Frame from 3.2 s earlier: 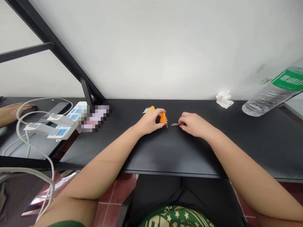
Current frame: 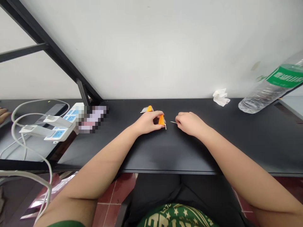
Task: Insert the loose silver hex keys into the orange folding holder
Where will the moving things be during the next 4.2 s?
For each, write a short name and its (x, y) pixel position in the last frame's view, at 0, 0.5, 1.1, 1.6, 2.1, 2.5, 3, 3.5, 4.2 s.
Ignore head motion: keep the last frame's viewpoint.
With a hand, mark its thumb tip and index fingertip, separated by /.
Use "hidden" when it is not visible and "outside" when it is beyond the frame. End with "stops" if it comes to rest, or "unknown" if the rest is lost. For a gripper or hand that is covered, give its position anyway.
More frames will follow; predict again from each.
orange hex key holder: (161, 120) (162, 120) (163, 121) (163, 121) (163, 121) (165, 122) (167, 124) (165, 120) (162, 120)
silver hex key: (174, 122) (175, 125) (169, 118) (169, 117) (168, 118) (169, 118) hidden hidden hidden
left hand: (163, 126)/(164, 118) (163, 126)/(165, 117) (164, 127)/(167, 118) (165, 128)/(167, 118) (165, 128)/(167, 118) (167, 129)/(169, 119) (170, 131)/(172, 121) (166, 126)/(168, 115) (164, 126)/(165, 115)
right hand: (180, 122)/(180, 126) (181, 126)/(181, 129) (174, 119)/(172, 122) (174, 117)/(170, 121) (175, 117)/(171, 121) (172, 119)/(168, 123) (169, 119)/(173, 120) (172, 119)/(173, 124) (179, 122)/(178, 123)

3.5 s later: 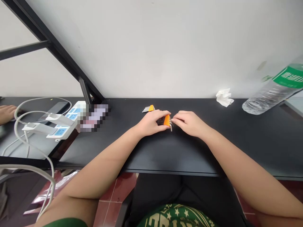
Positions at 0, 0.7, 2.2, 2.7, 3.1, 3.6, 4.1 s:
orange hex key holder: (167, 120) (165, 120) (167, 121) (168, 123) (167, 124) (174, 108) (177, 106)
orange hex key holder: (151, 108) (151, 108) (151, 108) (151, 108) (152, 109) (152, 110) (165, 116)
left hand: (168, 126)/(171, 115) (166, 126)/(167, 115) (169, 128)/(169, 119) (169, 129)/(170, 122) (159, 119)/(160, 114) (155, 114)/(152, 108) (166, 123)/(166, 113)
right hand: (175, 119)/(176, 124) (181, 122)/(181, 123) (170, 129)/(169, 121) (169, 130)/(170, 123) (169, 129)/(166, 123) (175, 114)/(173, 108) (166, 118)/(170, 123)

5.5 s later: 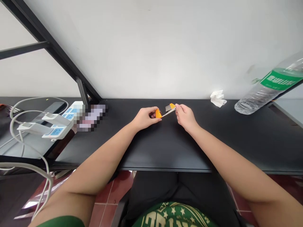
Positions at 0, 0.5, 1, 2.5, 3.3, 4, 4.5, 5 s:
orange hex key holder: (158, 114) (158, 116) (158, 115) (165, 120) (158, 118) stops
bunch of silver hex keys: (169, 112) (172, 119) (168, 128) stops
left hand: (161, 120)/(159, 117) (160, 121)/(158, 117) (160, 121)/(158, 117) (169, 126)/(169, 116) (160, 123)/(157, 119) (161, 124)/(158, 119) (161, 124)/(160, 117) (158, 123)/(159, 118)
right hand: (175, 103)/(176, 113) (177, 111)/(181, 118) (177, 115)/(179, 114) (166, 115)/(168, 122) (175, 117)/(179, 123) (178, 119)/(178, 121) (178, 123)/(175, 128) (173, 131)/(174, 133)

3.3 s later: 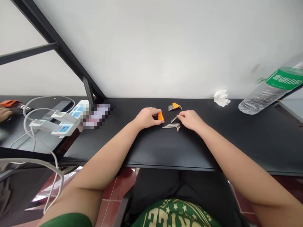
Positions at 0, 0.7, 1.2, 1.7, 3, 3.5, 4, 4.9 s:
right hand: (178, 116)/(182, 122) (181, 118)/(181, 120) (180, 122)/(177, 126) (176, 130)/(177, 132) (166, 122)/(169, 120) (178, 128)/(179, 131) (179, 126)/(179, 128) (175, 122)/(175, 125)

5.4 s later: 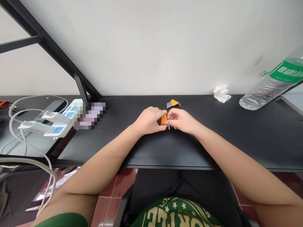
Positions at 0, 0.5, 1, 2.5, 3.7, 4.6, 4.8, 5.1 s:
orange hex key holder: (164, 119) (163, 114) (160, 114) (160, 116) (163, 117) (162, 119) (164, 116) (166, 112)
left hand: (165, 124)/(164, 119) (166, 120)/(166, 109) (162, 119)/(163, 110) (160, 120)/(162, 110) (164, 120)/(165, 112) (164, 122)/(165, 112) (165, 120)/(164, 115) (163, 113)/(165, 104)
right hand: (164, 123)/(169, 120) (169, 114)/(171, 120) (175, 122)/(176, 123) (175, 118)/(175, 121) (165, 116)/(171, 125) (166, 123)/(167, 121) (167, 119)/(170, 118) (164, 114)/(171, 117)

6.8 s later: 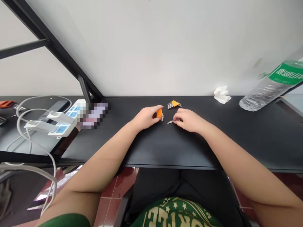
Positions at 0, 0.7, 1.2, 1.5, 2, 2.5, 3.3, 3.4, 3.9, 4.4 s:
orange hex key holder: (160, 113) (160, 114) (162, 115) (163, 117) stops
silver hex key: hidden hidden hidden hidden hidden (171, 124) (170, 117) stops
left hand: (159, 118)/(164, 108) (160, 119)/(162, 110) (163, 121)/(165, 111) (163, 122)/(166, 112) (165, 121)/(169, 113) stops
right hand: (175, 120)/(175, 122) (176, 121)/(177, 124) (176, 119)/(174, 120) (175, 119)/(175, 121) (168, 113)/(172, 115) (177, 122)/(175, 124) (176, 122)/(175, 122) stops

